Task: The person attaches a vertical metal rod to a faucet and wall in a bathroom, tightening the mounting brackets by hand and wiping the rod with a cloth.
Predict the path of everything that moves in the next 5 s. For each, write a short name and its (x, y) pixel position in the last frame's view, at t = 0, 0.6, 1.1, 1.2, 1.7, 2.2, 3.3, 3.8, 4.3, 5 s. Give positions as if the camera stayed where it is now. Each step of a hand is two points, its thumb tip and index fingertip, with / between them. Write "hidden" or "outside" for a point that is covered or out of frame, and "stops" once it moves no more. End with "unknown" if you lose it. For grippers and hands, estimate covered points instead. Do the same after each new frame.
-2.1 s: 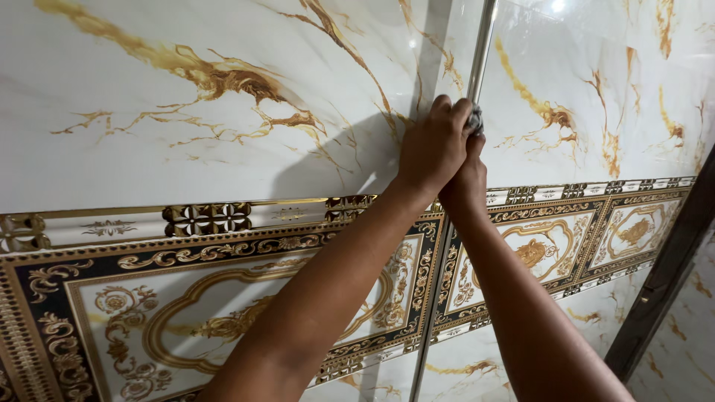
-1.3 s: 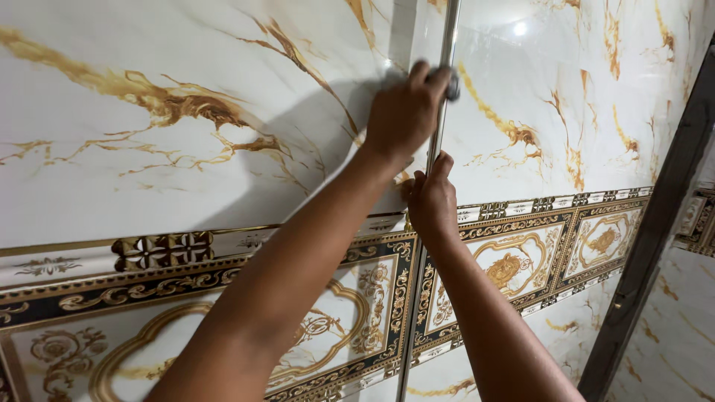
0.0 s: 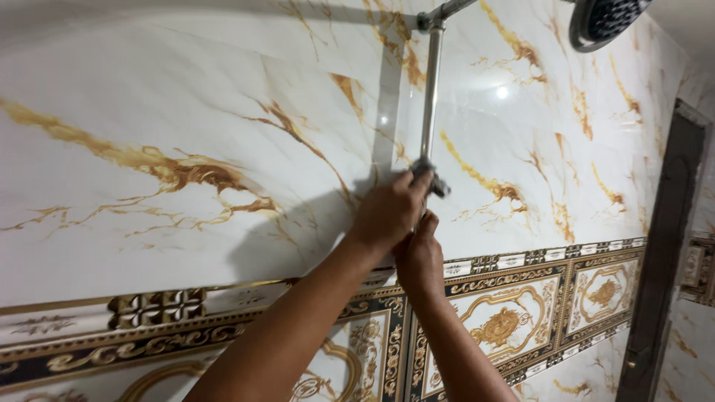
grey cleaning cloth: (430, 179) (444, 114) (440, 119) (439, 67) (430, 164) (438, 91) (445, 139) (440, 231) (435, 221) (430, 245)
left hand: (421, 190)/(430, 170) (436, 116)/(432, 113) (438, 117)/(437, 123) (434, 63)/(428, 67) (427, 178)/(433, 167) (428, 96)/(426, 95) (446, 144)/(441, 143) (437, 238)/(440, 236) (431, 234)/(440, 211) (417, 257)/(430, 228)
right hand: (403, 238)/(421, 226) (406, 232)/(417, 227) (405, 234)/(418, 222) (404, 236)/(419, 222) (404, 237)/(420, 226) (414, 233)/(423, 222) (415, 294)/(422, 303) (414, 300)/(422, 310) (416, 306)/(425, 315) (402, 327)/(419, 326)

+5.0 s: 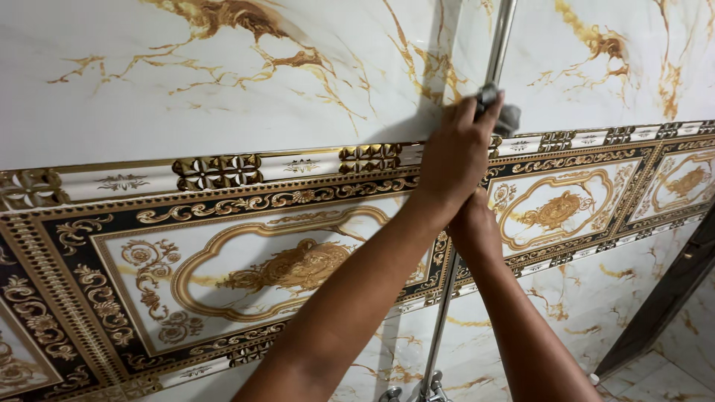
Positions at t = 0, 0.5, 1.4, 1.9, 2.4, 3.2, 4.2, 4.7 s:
grey cleaning cloth: (496, 111) (475, 172) (463, 186) (453, 228) (463, 215) (443, 310) (437, 305) (468, 204)
left hand: (478, 124)/(500, 89) (468, 184)/(478, 157) (458, 201)/(464, 183) (442, 239)/(455, 226) (456, 225)/(466, 209) (436, 313)/(447, 309) (433, 308)/(441, 303) (465, 217)/(467, 203)
right hand: (447, 199)/(463, 200) (443, 207)/(460, 195) (451, 224)/(450, 222) (461, 236)/(459, 236) (466, 236)/(459, 241) (444, 321)/(440, 324) (437, 321)/(435, 322) (426, 313)/(428, 323)

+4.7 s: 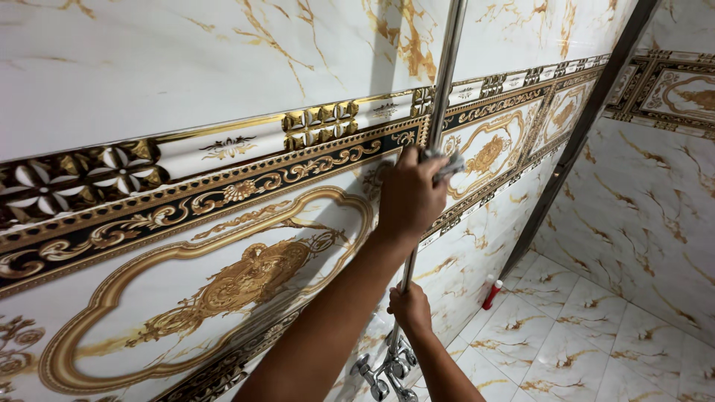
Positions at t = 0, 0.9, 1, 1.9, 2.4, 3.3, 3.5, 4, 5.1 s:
grey cleaning cloth: (445, 164) (418, 262) (422, 265) (417, 269) (400, 317) (399, 336) (397, 343) (396, 364) (419, 377)
left hand: (442, 181)/(443, 163) (421, 280)/(418, 257) (419, 278)/(420, 254) (413, 276)/(407, 260) (397, 318)/(395, 311) (395, 340)/(393, 334) (390, 348)/(388, 345) (385, 364)/(371, 350) (419, 361)/(426, 330)
right hand: (392, 289)/(396, 299) (407, 303)/(402, 295) (423, 299)/(420, 286) (423, 270)/(421, 261) (406, 318)/(404, 312) (404, 342)/(404, 335) (404, 349)/(404, 342) (411, 362)/(407, 360) (429, 368)/(427, 341)

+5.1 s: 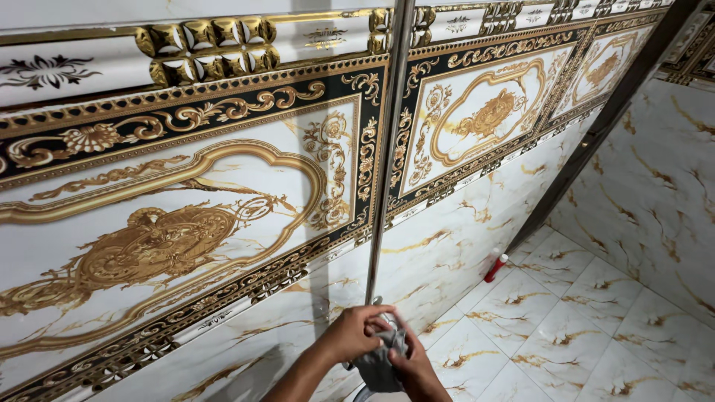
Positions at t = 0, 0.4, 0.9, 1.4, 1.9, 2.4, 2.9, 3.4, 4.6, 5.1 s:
grey cleaning cloth: (381, 356) (389, 356) (381, 344) (377, 352) (392, 288) (382, 277) (382, 278) (377, 275) (374, 265) (372, 278)
left hand: (380, 341)/(393, 309) (375, 345)/(372, 330) (360, 327)/(359, 322) (369, 336)/(370, 321) (361, 312)/(361, 282) (359, 319)/(369, 284) (371, 301)/(371, 297) (368, 295)/(371, 291) stops
right hand: (394, 347)/(398, 318) (392, 344)/(387, 339) (392, 345)/(388, 327) (406, 336)/(386, 330) (394, 299)/(397, 277) (379, 282)/(382, 257) (383, 282)/(385, 257) (377, 279)/(380, 257) (382, 262)/(385, 239) (369, 291)/(378, 253)

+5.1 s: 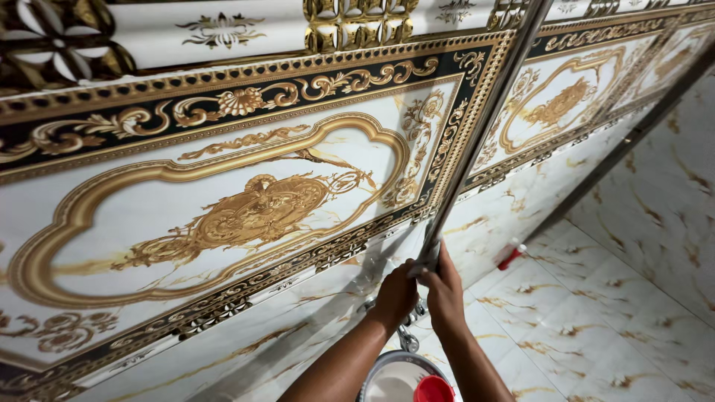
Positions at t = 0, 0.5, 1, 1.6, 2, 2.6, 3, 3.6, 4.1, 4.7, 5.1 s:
grey cleaning cloth: (427, 260) (425, 252) (433, 233) (426, 246) (416, 273) (412, 250) (410, 250) (428, 248) (438, 229) (433, 250) (452, 223)
left hand: (412, 277)/(415, 270) (411, 273)/(414, 265) (412, 275)/(413, 271) (397, 262)/(400, 253) (409, 276)/(412, 266) (405, 253)/(400, 234) (406, 256)/(401, 233) (426, 255)/(418, 234) (435, 232)/(431, 213) (429, 245)/(426, 225) (446, 220)/(444, 186)
right hand: (424, 272)/(434, 237) (424, 270)/(434, 232) (426, 246)/(444, 216) (430, 253)/(433, 230) (418, 298)/(418, 264) (441, 327)/(437, 310) (445, 324)/(441, 308) (457, 326)/(450, 322) (463, 234)/(448, 212) (458, 238)/(435, 246) (437, 246)/(434, 228)

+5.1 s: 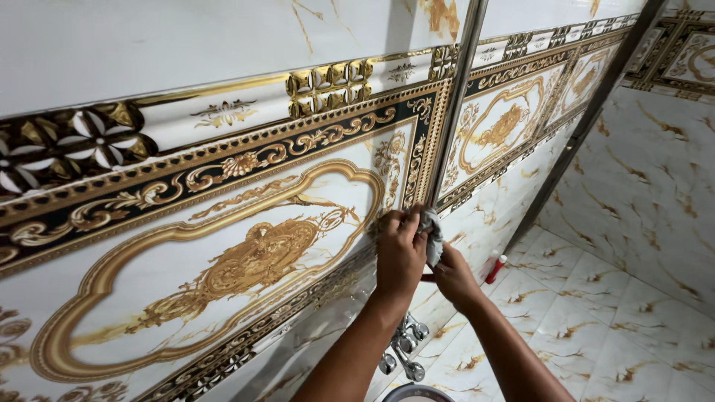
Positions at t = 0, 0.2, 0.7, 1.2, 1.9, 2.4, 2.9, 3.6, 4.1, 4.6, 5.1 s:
grey cleaning cloth: (429, 232) (426, 242) (432, 235) (452, 214) (461, 193) (449, 250) (512, 49) (444, 258) (476, 183) (434, 275) (420, 302)
left hand: (423, 230)/(417, 201) (422, 237)/(417, 215) (432, 233)/(419, 210) (452, 207)/(432, 185) (459, 181)/(438, 162) (449, 243)/(430, 221) (503, 31)/outside (437, 247)/(422, 236) (471, 163)/(450, 147) (432, 267)/(417, 261) (419, 314)/(402, 286)
right hand: (421, 256)/(416, 241) (417, 256)/(415, 232) (414, 257)/(417, 241) (412, 248)/(411, 228) (420, 245)/(404, 237) (419, 252)/(410, 239) (411, 264)/(412, 258) (416, 263)/(403, 255) (409, 269)/(408, 258) (413, 272)/(401, 276) (427, 320)/(407, 321)

